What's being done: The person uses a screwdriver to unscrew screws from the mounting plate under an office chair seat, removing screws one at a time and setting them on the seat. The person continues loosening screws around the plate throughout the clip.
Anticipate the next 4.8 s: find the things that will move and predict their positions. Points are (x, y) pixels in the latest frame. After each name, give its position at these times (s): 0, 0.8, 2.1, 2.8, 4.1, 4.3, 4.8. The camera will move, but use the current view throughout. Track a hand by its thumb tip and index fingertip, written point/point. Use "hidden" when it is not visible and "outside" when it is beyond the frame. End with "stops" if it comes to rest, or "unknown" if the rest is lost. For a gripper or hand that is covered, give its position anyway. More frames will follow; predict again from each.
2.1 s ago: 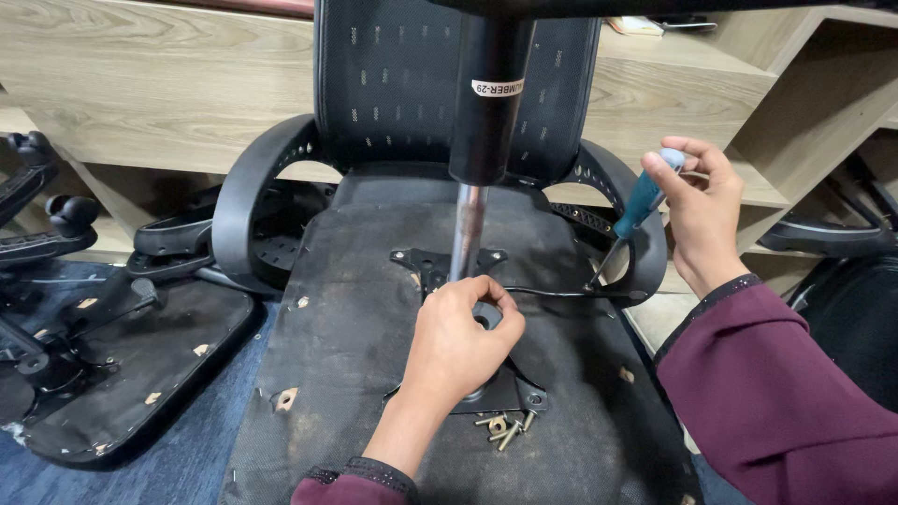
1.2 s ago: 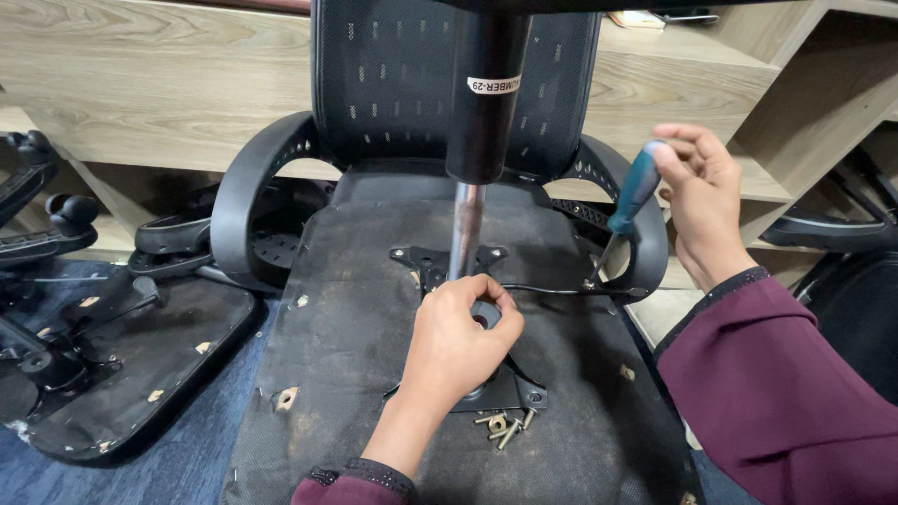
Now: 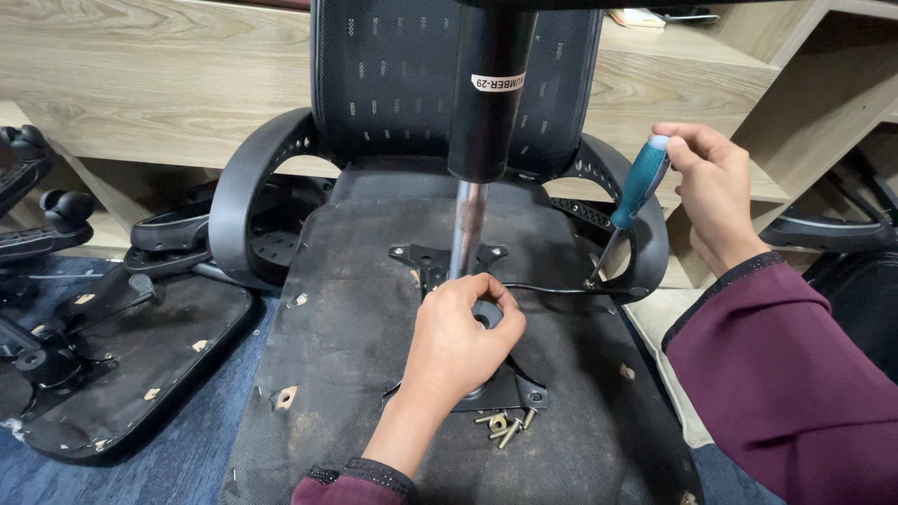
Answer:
right hand: (665, 142)/(657, 133) (665, 145)/(672, 131) (660, 148)/(667, 132) (657, 149)/(667, 135) (671, 153)/(669, 134) (659, 144)/(656, 133) (647, 148)/(646, 134)

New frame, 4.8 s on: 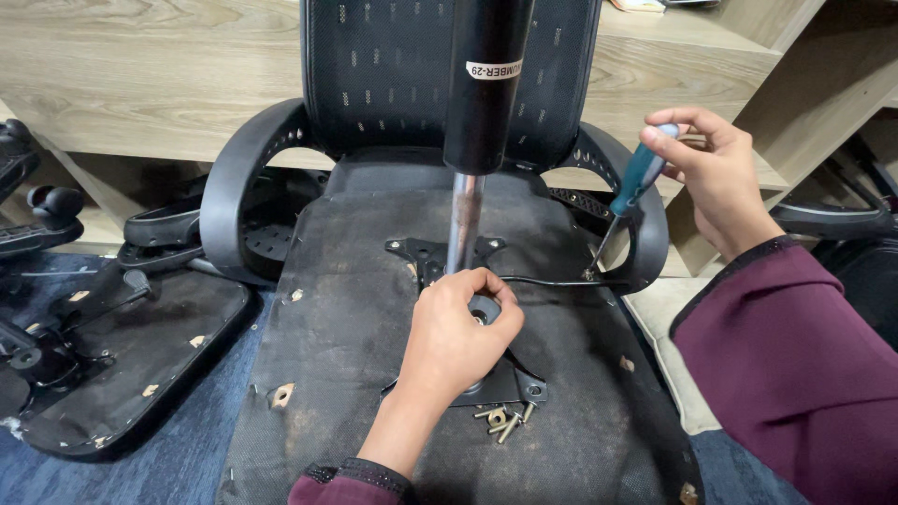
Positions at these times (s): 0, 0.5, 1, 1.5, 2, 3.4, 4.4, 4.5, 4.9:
right hand: (648, 136)/(647, 122) (659, 134)/(661, 117) (673, 139)/(670, 118) (667, 125)/(666, 118) (651, 133)/(660, 113) (656, 134)/(661, 118) (665, 135)/(665, 108) (653, 138)/(659, 111) (655, 136)/(666, 115)

